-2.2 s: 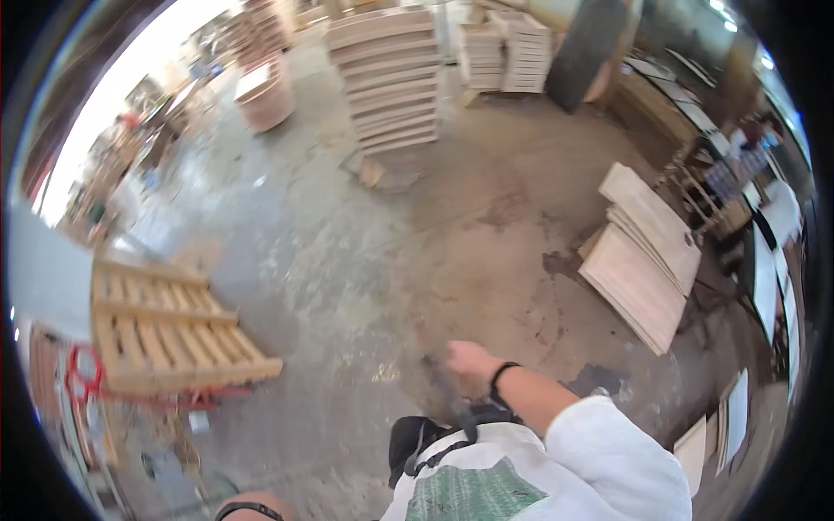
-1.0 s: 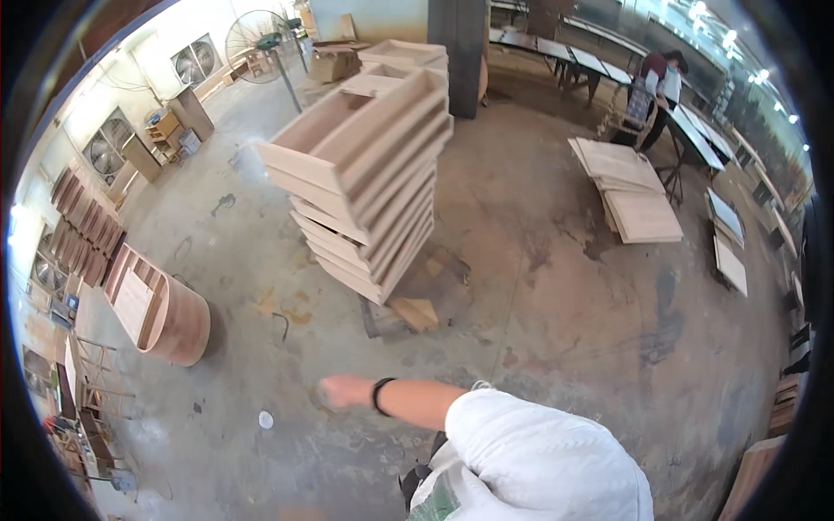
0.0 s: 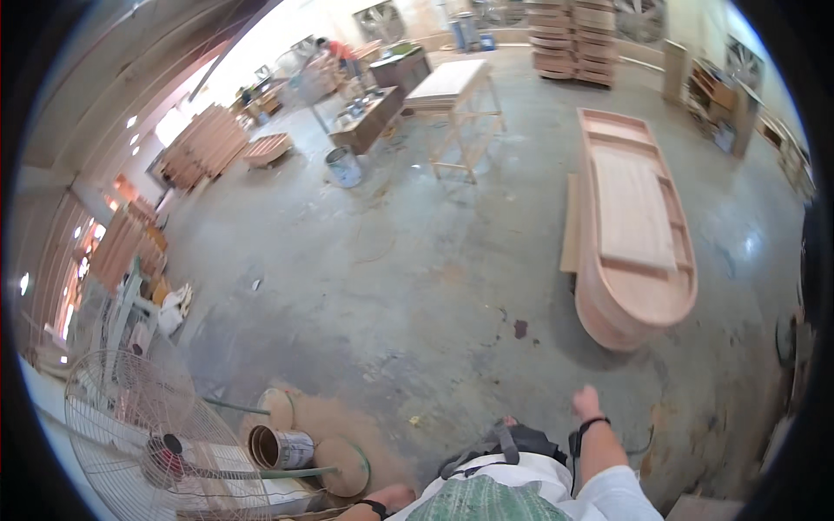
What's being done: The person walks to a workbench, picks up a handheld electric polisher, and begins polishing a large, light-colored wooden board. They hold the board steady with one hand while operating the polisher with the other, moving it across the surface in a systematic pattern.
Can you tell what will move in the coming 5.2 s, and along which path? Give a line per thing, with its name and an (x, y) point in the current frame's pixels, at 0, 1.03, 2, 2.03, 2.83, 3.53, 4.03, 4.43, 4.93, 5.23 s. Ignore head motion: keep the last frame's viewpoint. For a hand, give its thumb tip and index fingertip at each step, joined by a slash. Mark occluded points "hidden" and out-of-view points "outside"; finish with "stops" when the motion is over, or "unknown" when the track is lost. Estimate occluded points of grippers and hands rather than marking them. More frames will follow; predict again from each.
red and yellow handheld polisher: hidden hidden (354, 82) (354, 82) (350, 92) (348, 67) (347, 67) (347, 69) (343, 79) (356, 78)
worn gray sanding disc: hidden hidden hidden hidden hidden (352, 75) (341, 74) (342, 74) (340, 79) (337, 57)
left hand: (406, 502)/(403, 501) (343, 212)/(345, 216) (348, 131)/(347, 134) (349, 128)/(349, 132) (364, 109)/(364, 112) (360, 74)/(357, 76) (342, 65)/(336, 69) (340, 68)/(340, 73) (344, 72)/(347, 74) (337, 62)/(338, 63)
right hand: (561, 401)/(560, 401) (436, 209)/(439, 213) (388, 96)/(387, 97) (387, 95)/(387, 97) (397, 84)/(398, 86) (355, 72)/(351, 77) (345, 74)/(342, 80) (341, 75)/(337, 81) (339, 82)/(337, 87) (353, 89)/(354, 90)

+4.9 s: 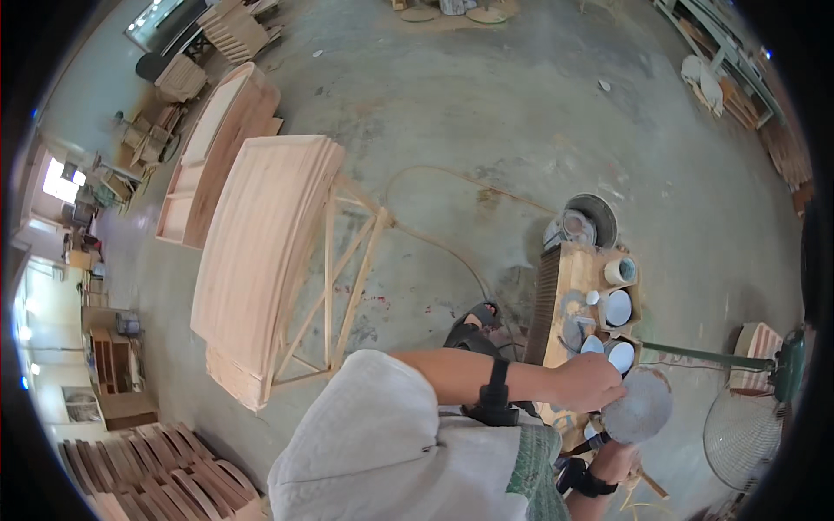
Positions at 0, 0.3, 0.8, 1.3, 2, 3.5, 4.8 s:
red and yellow handheld polisher: (625, 419) (573, 449) (498, 478) (455, 493) (552, 507) (667, 272) (594, 379)
worn gray sanding disc: (637, 406) (684, 403) (620, 224) hidden hidden hidden hidden
left hand: (623, 400)/(602, 399) (669, 356)/(659, 348) (606, 279)/(604, 266) (593, 403)/(593, 402) (527, 379)/(528, 371) (656, 269)/(660, 287) (593, 304)/(592, 299)
right hand: (641, 421)/(642, 398) (592, 441)/(588, 443) (505, 490)/(501, 494) (449, 495)/(447, 502) (518, 485)/(525, 490) (635, 317)/(664, 314) (585, 388)/(604, 392)

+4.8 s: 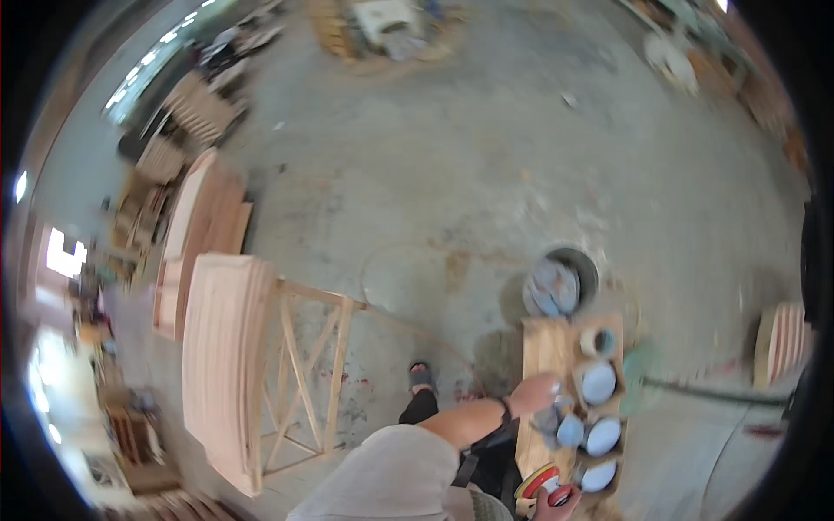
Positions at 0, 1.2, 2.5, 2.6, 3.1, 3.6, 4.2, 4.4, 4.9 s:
red and yellow handheld polisher: (545, 486) (243, 274) (227, 323) (227, 325) (233, 287) (223, 392) (245, 261) (237, 296) (226, 419)
small white glue bottle: (554, 388) (229, 416) (224, 406) (225, 407) (224, 406) (224, 411) (236, 444) stops
left hand: (554, 392)/(554, 384) (222, 404)/(216, 410) (219, 401)/(212, 408) (219, 401)/(212, 407) (220, 401)/(212, 406) (218, 399)/(221, 401) (228, 438)/(218, 438) stops
right hand: (542, 489)/(569, 485) (245, 273)/(235, 259) (230, 318)/(221, 308) (231, 323)/(222, 312) (234, 289)/(225, 275) (224, 392)/(218, 383) (240, 265)/(237, 245) (233, 300)/(229, 280) (229, 417)/(225, 411)

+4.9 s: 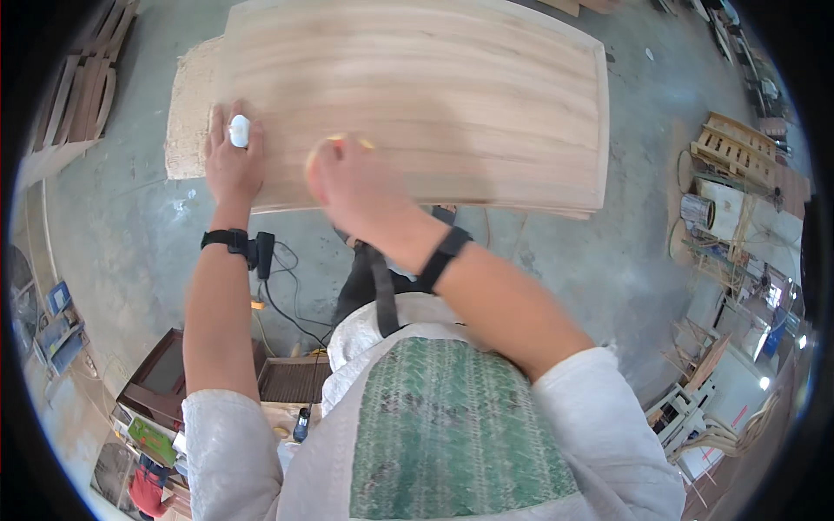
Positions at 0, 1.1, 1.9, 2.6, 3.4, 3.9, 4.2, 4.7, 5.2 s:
red and yellow handheld polisher: (326, 167) (250, 199) (414, 133) (249, 106) (288, 121) (214, 180) (226, 65) outside (569, 45)
small white glue bottle: (240, 130) (210, 266) (273, 233) (255, 232) (256, 223) (236, 267) (273, 174) (276, 96) (271, 71)
left hand: (257, 125)/(237, 103) (218, 249)/(220, 237) (279, 229)/(255, 205) (264, 236)/(249, 229) (261, 229)/(249, 222) (243, 256)/(227, 254) (275, 175)/(257, 160) (279, 96)/(263, 83) (279, 64)/(267, 48)
right hand: (335, 177)/(340, 156) (266, 211)/(257, 177) (411, 146)/(426, 107) (249, 106)/(250, 74) (294, 127)/(292, 86) (227, 184)/(216, 153) (224, 62)/(230, 31) outside (566, 36)/(586, 34)

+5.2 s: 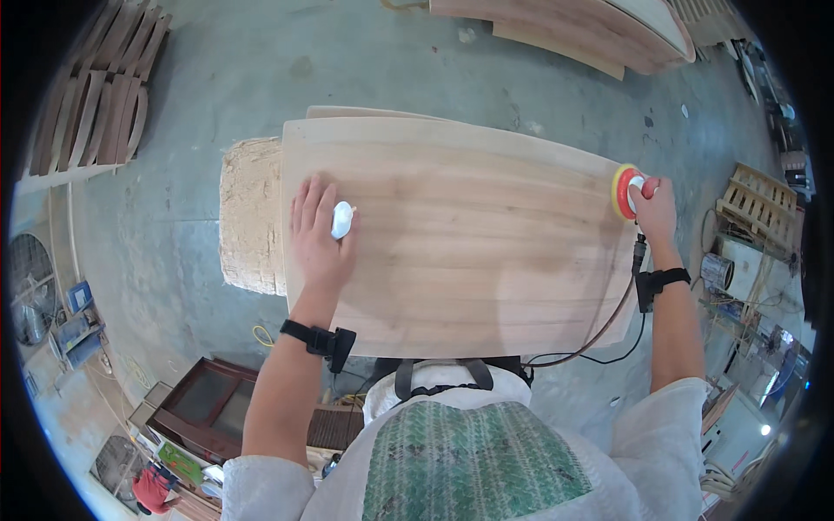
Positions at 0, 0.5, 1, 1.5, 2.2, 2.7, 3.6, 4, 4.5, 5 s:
red and yellow handheld polisher: (632, 190) (412, 124) (628, 177) (629, 171) (628, 173) (640, 260) (641, 243) (631, 295) (630, 213) (635, 207)
small white glue bottle: (341, 219) (311, 219) (308, 209) (304, 209) (294, 209) (302, 202) (303, 195) (299, 185) (273, 193) (287, 188)
left hand: (350, 210)/(334, 185) (327, 203)/(305, 178) (325, 199)/(294, 175) (322, 201)/(294, 176) (315, 199)/(286, 176) (319, 197)/(293, 174) (322, 193)/(293, 170) (318, 185)/(286, 165) (298, 190)/(260, 183) (307, 187)/(271, 179)
right hand: (632, 183)/(650, 178) (418, 132)/(427, 114) (630, 171)/(648, 167) (636, 167)/(651, 168) (640, 169)/(657, 169) (640, 261)/(660, 251) (644, 242)/(664, 235) (630, 294)/(650, 287) (632, 216)/(652, 200) (638, 210)/(658, 196)

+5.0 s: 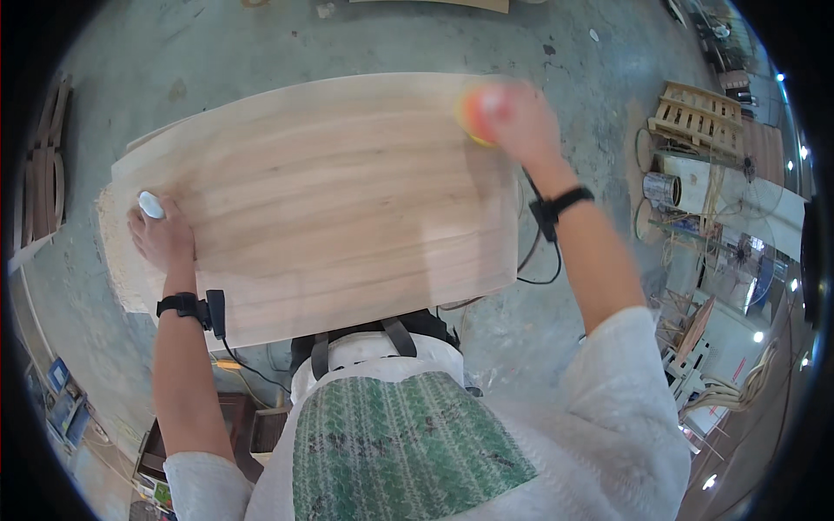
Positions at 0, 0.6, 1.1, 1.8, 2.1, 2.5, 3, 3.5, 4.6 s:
red and yellow handheld polisher: (486, 113) (467, 113) (478, 151) (474, 169) (407, 98) (408, 117) (233, 165) (215, 160) (488, 100)
small white glue bottle: (151, 204) (164, 194) (174, 205) (176, 202) (176, 199) (183, 199) (166, 201) (167, 204) (174, 199)
left hand: (163, 197)/(141, 201) (177, 188)/(153, 184) (188, 196)/(171, 173) (186, 195)/(166, 173) (186, 194)/(167, 172) (189, 196)/(169, 175) (174, 196)/(162, 185) (173, 195)/(164, 186) (180, 192)/(166, 183)
right hand: (489, 114)/(513, 95) (469, 116)/(495, 102) (470, 153)/(500, 137) (470, 163)/(499, 150) (405, 100)/(436, 80) (400, 117)/(430, 97) (236, 167)/(241, 130) (217, 158)/(225, 125) (479, 89)/(502, 86)

